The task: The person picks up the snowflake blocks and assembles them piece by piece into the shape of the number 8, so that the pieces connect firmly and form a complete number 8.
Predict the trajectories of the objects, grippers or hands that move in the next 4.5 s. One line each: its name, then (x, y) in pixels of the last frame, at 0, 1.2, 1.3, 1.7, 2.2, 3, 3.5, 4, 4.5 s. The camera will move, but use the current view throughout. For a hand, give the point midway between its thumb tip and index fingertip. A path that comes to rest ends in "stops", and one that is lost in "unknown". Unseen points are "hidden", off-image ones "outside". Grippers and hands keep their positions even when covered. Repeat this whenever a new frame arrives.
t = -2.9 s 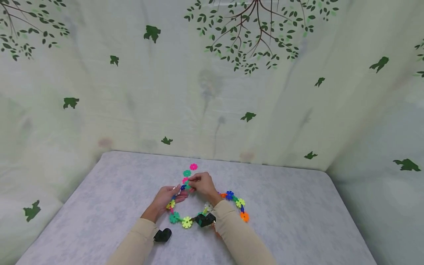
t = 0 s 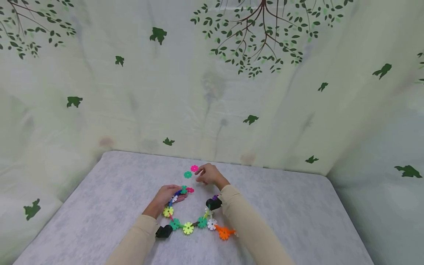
green snowflake block: (187, 174) (201, 189) (199, 191) (197, 191) (197, 192) (196, 193) (196, 196) (196, 193) (199, 193)
pink snowflake block: (195, 168) (195, 168) (195, 168) (195, 168) (195, 168) (195, 168) (194, 171) (197, 174) (206, 177)
left hand: (176, 188) (176, 188) (176, 188) (176, 188) (176, 188) (176, 188) (183, 186) (185, 193) (189, 193)
right hand: (189, 177) (196, 187) (195, 189) (193, 189) (192, 190) (193, 172) (191, 174) (192, 175) (201, 177)

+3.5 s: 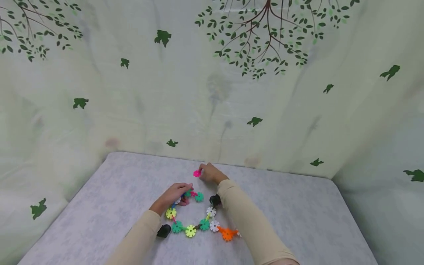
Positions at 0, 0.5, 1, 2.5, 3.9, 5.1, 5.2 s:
multicolored snowflake block assembly: (206, 221) (206, 221) (208, 220) (211, 221) (212, 219) (215, 216) (215, 215)
pink snowflake block: (197, 173) (201, 176) (210, 179) (207, 196) (210, 203) stops
left hand: (187, 188) (188, 194) (192, 194) (194, 190) (198, 195) stops
right hand: (194, 175) (195, 177) (204, 179) (199, 196) (216, 205) stops

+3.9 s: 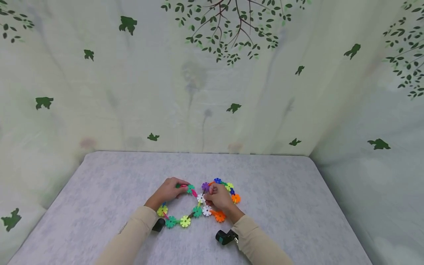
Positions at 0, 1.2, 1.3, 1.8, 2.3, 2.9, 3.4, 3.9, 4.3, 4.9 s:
multicolored snowflake block assembly: (199, 208) (201, 205) (201, 205) (201, 203) (202, 203) (203, 202) (200, 200) stops
right hand: (201, 195) (202, 192) (203, 192) (201, 190) (203, 190) (203, 189) (201, 187) stops

